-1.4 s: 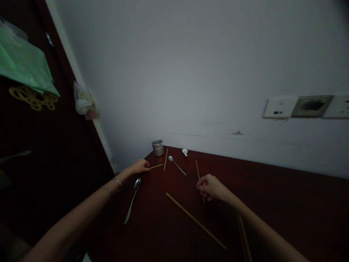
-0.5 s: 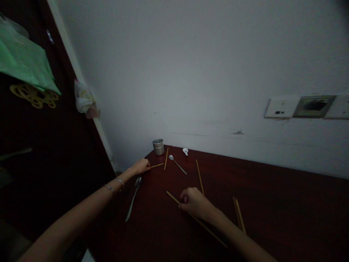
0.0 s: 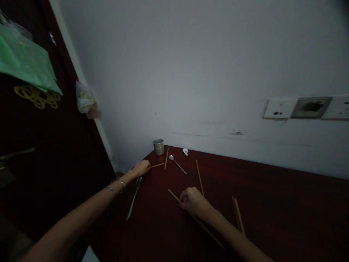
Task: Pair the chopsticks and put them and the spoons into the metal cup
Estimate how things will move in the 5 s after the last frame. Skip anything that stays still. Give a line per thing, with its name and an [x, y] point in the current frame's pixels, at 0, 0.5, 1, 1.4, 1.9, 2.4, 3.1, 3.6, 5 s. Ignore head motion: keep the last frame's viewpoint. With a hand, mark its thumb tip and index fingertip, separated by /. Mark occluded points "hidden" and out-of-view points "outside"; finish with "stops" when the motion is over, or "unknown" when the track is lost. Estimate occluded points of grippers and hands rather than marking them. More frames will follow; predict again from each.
wooden chopstick: [151, 167] [147, 159] [176, 165] [217, 178] [250, 191] [253, 193] [253, 200] [250, 200] [252, 204]
wooden chopstick: [195, 218] [197, 214] [221, 200] [256, 205] [271, 204] [271, 202] [269, 207] [262, 207] [259, 209]
left hand: [150, 167]/[150, 170] [149, 159]/[149, 161] [183, 159]/[182, 160] [239, 173]/[231, 172] [286, 188]/[275, 184] [289, 187]/[278, 184] [284, 192]/[278, 189] [275, 191]/[276, 191] [270, 199]/[267, 199]
right hand: [183, 205]/[181, 204] [185, 202]/[182, 199] [215, 181]/[214, 178] [262, 190]/[256, 182] [289, 191]/[279, 183] [293, 189]/[282, 181] [288, 193]/[281, 186] [274, 189]/[269, 185] [269, 214]/[274, 215]

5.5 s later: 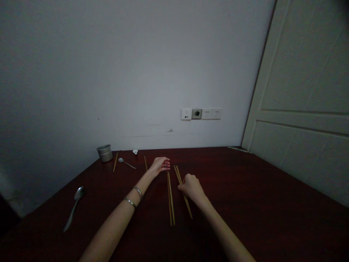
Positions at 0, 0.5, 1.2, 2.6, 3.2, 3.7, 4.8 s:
wooden chopstick: [183, 191] [180, 199] [178, 199] [175, 195] stops
wooden chopstick: [184, 191] [181, 199] [180, 199] [177, 196] stops
wooden chopstick: [147, 169] [147, 169] [147, 169] [147, 169] [147, 169] [147, 170] [152, 162]
left hand: [168, 159]/[169, 160] [162, 160]/[164, 161] [162, 163]/[163, 163] [148, 154]/[149, 154] [119, 159]/[118, 159] [118, 159]/[116, 160] [121, 151]/[118, 151]
right hand: [182, 187]/[184, 184] [179, 194]/[180, 188] [179, 193]/[179, 190] [166, 169]/[165, 169] [149, 168]/[150, 168] [144, 168]/[147, 170] [151, 158]/[153, 163]

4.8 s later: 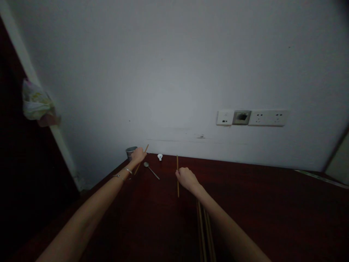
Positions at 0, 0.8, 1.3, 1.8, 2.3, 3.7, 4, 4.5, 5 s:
wooden chopstick: [141, 159] [199, 179] [217, 194] [219, 195] [223, 194] [223, 222] [226, 231] [233, 253] [233, 254]
wooden chopstick: [178, 176] [219, 186] [222, 197] [221, 195] [221, 194] [226, 224] [230, 234] [237, 256] [238, 258]
left hand: [146, 154]/[143, 154] [202, 167]/[201, 165] [217, 179]/[216, 176] [218, 179]/[214, 175] [225, 183]/[217, 178] [225, 190]/[223, 196] [212, 182]/[211, 187] [191, 170]/[190, 176] [191, 172]/[190, 178]
right hand: [177, 171]/[178, 176] [215, 181]/[214, 183] [218, 191]/[216, 192] [216, 193]/[215, 194] [216, 194]/[214, 200] [216, 201]/[219, 204] [218, 209]/[222, 214] [224, 228]/[228, 229] [225, 231]/[228, 231]

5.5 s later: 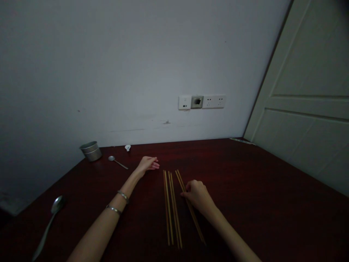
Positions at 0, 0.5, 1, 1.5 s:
wooden chopstick: [189, 206] [189, 206] [185, 207] [182, 210]
wooden chopstick: [191, 207] [191, 207] [188, 209] [184, 211]

